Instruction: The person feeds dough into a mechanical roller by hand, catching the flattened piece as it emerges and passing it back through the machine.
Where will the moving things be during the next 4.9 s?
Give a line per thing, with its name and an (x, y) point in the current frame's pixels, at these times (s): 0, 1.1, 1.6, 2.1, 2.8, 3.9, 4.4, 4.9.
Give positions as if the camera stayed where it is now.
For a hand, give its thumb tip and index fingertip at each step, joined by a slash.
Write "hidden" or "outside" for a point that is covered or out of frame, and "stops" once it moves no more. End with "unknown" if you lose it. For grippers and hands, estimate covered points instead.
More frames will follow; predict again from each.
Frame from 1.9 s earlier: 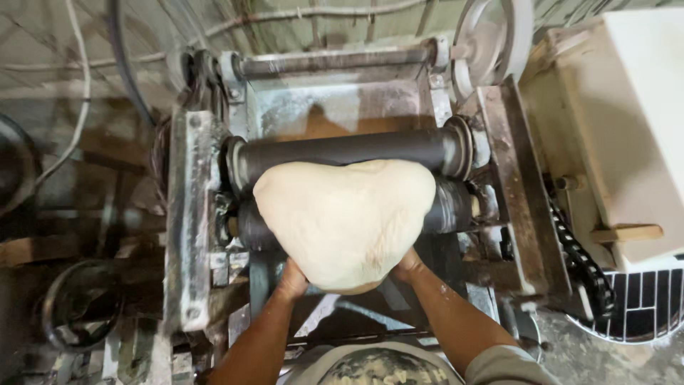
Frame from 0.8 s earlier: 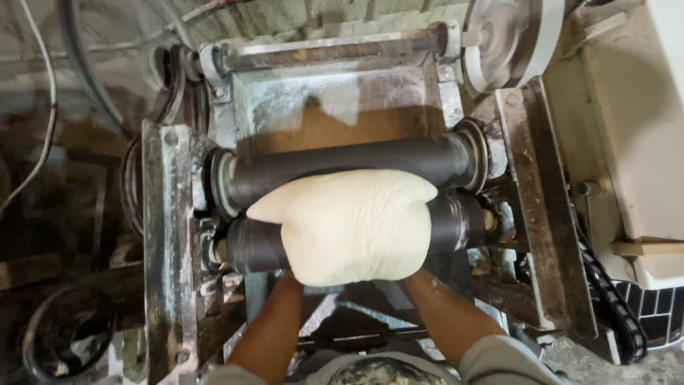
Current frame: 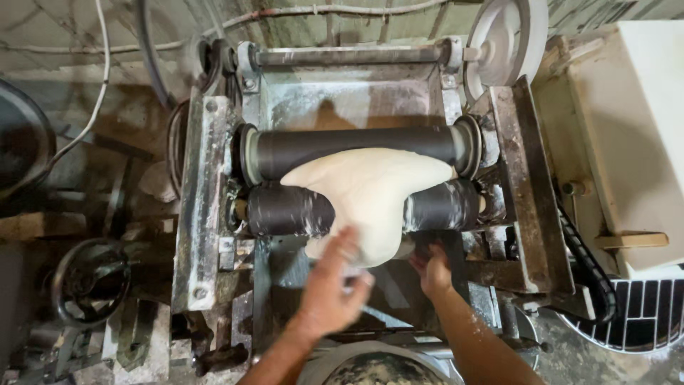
large piece of pale dough: (366, 199) (363, 202) (350, 212) (355, 200) (355, 223) (361, 214) (358, 196) (360, 213)
left hand: (365, 270)/(354, 230) (334, 256)/(357, 264) (319, 209)/(330, 210) (295, 236)/(325, 228) (303, 208)/(311, 210) (292, 231)/(307, 233) (278, 250)/(284, 255) (294, 206)/(296, 207)
right hand: (432, 246)/(422, 242) (417, 264)/(409, 273) (395, 223)/(383, 224) (430, 237)/(420, 234) (397, 224)/(395, 228) (436, 230)/(413, 218) (442, 241)/(428, 243) (398, 212)/(397, 218)

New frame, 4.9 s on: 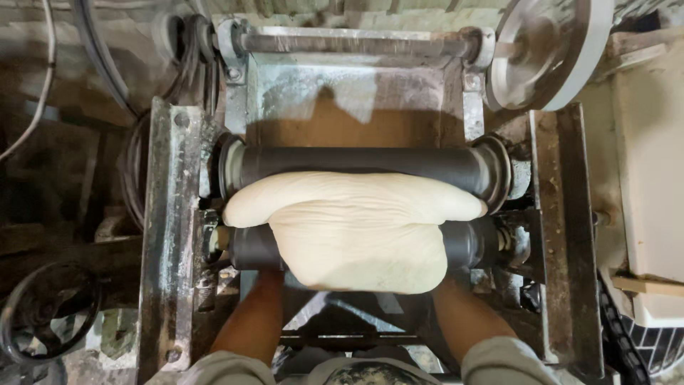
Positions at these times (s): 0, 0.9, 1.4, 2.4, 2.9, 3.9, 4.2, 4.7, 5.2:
large piece of pale dough: (358, 228) (365, 237) (363, 225) (362, 226) (360, 248) (353, 226) (360, 243) (349, 216) (342, 207)
left hand: (285, 219)/(287, 217) (313, 266)/(320, 260) (277, 289)/(273, 274) (311, 251)/(338, 244) (309, 291)/(296, 247) (301, 241)/(317, 231) (290, 255)/(316, 240) (297, 279)/(305, 283) (320, 248)/(329, 244)
right hand: (399, 229)/(397, 232) (430, 267)/(408, 257) (451, 275)/(438, 275) (413, 258)/(384, 245) (454, 269)/(422, 268) (409, 242)/(389, 233) (448, 261)/(408, 248) (408, 262)/(396, 260) (401, 243)/(391, 233)

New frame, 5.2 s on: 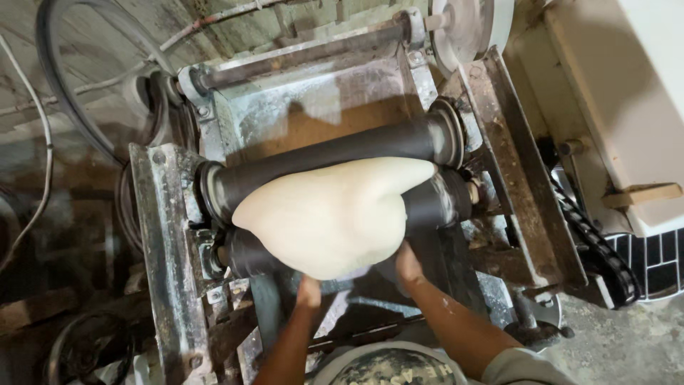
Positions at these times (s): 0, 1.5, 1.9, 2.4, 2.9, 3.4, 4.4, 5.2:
large piece of pale dough: (329, 216) (360, 229) (364, 219) (353, 233) (351, 239) (357, 207) (351, 230) (350, 214)
left hand: (317, 259)/(327, 254) (281, 236)/(279, 231) (305, 250)/(306, 251) (329, 267)/(344, 265) (275, 285)/(298, 268) (311, 244)/(322, 240) (300, 296)/(304, 267) (314, 250)/(326, 237)

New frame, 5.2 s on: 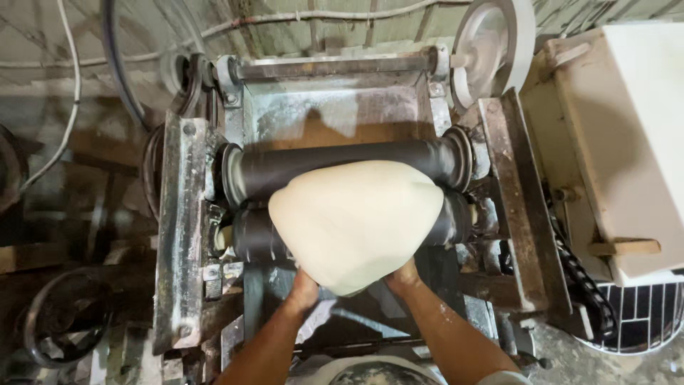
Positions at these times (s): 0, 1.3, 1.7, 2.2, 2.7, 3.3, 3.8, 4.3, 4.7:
large piece of pale dough: (354, 221) (355, 221) (356, 230) (349, 214) (341, 231) (334, 234) (339, 234) (342, 230) (341, 228)
left hand: (314, 250)/(325, 241) (286, 262)/(298, 253) (307, 272)/(311, 274) (311, 241)/(320, 236) (273, 259)/(291, 236) (300, 224)/(305, 225) (312, 263)/(324, 266) (290, 251)/(305, 248) (287, 245)/(288, 260)
right hand: (397, 235)/(381, 227) (414, 257)/(395, 249) (385, 256)/(375, 258) (391, 232)/(380, 224) (434, 255)/(414, 238) (388, 211)/(378, 211) (388, 271)/(375, 276) (405, 256)/(387, 250) (425, 233)/(412, 233)

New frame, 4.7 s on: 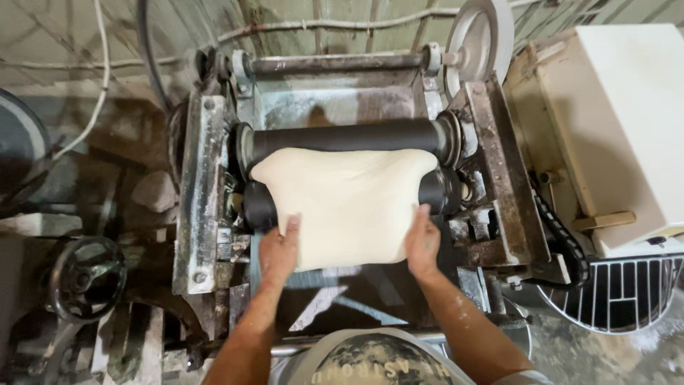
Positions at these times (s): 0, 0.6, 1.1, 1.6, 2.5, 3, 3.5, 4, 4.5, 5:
large piece of pale dough: (344, 205) (348, 203) (346, 199) (354, 203) (357, 193) (359, 201) (356, 236) (342, 258) (342, 204) (339, 191)
left hand: (295, 216)/(295, 235) (307, 223)/(316, 219) (320, 221)/(333, 218) (303, 233)/(297, 221) (324, 206)/(335, 205) (311, 236)/(319, 220) (307, 244)/(312, 252) (300, 217)/(309, 219) (284, 226)/(292, 221) (289, 217)/(307, 212)
right hand: (421, 210)/(409, 213) (380, 214)/(373, 220) (398, 214)/(380, 210) (432, 229)/(408, 224) (395, 208)/(382, 205) (426, 233)/(398, 233) (385, 242)/(379, 246) (395, 227)/(389, 228) (398, 231)/(392, 231) (403, 215)/(391, 209)

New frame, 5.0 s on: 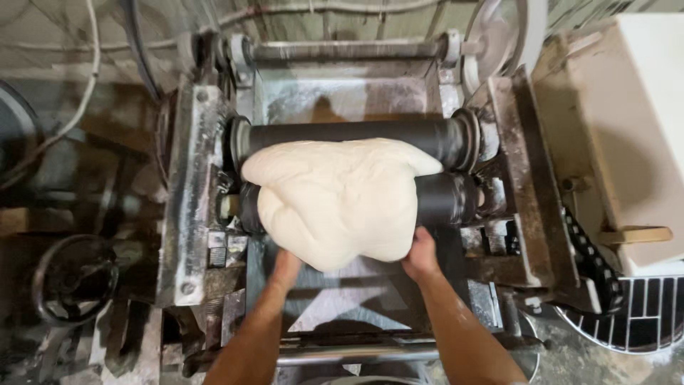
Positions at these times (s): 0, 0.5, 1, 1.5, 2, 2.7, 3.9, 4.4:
large piece of pale dough: (339, 200) (354, 198) (356, 210) stops
left hand: (284, 226)/(304, 221) (269, 263)/(286, 252) (305, 210)/(323, 214) (317, 227)/(336, 224) (285, 257)/(294, 261) (318, 220)/(336, 219) (314, 206)/(328, 211) (296, 222)/(319, 215)
right hand: (407, 228)/(395, 220) (449, 260)/(442, 254) (398, 234)/(386, 231) (419, 215)/(388, 210) (434, 253)/(415, 258) (399, 220)/(383, 217) (389, 220)/(378, 220) (411, 224)/(382, 220)

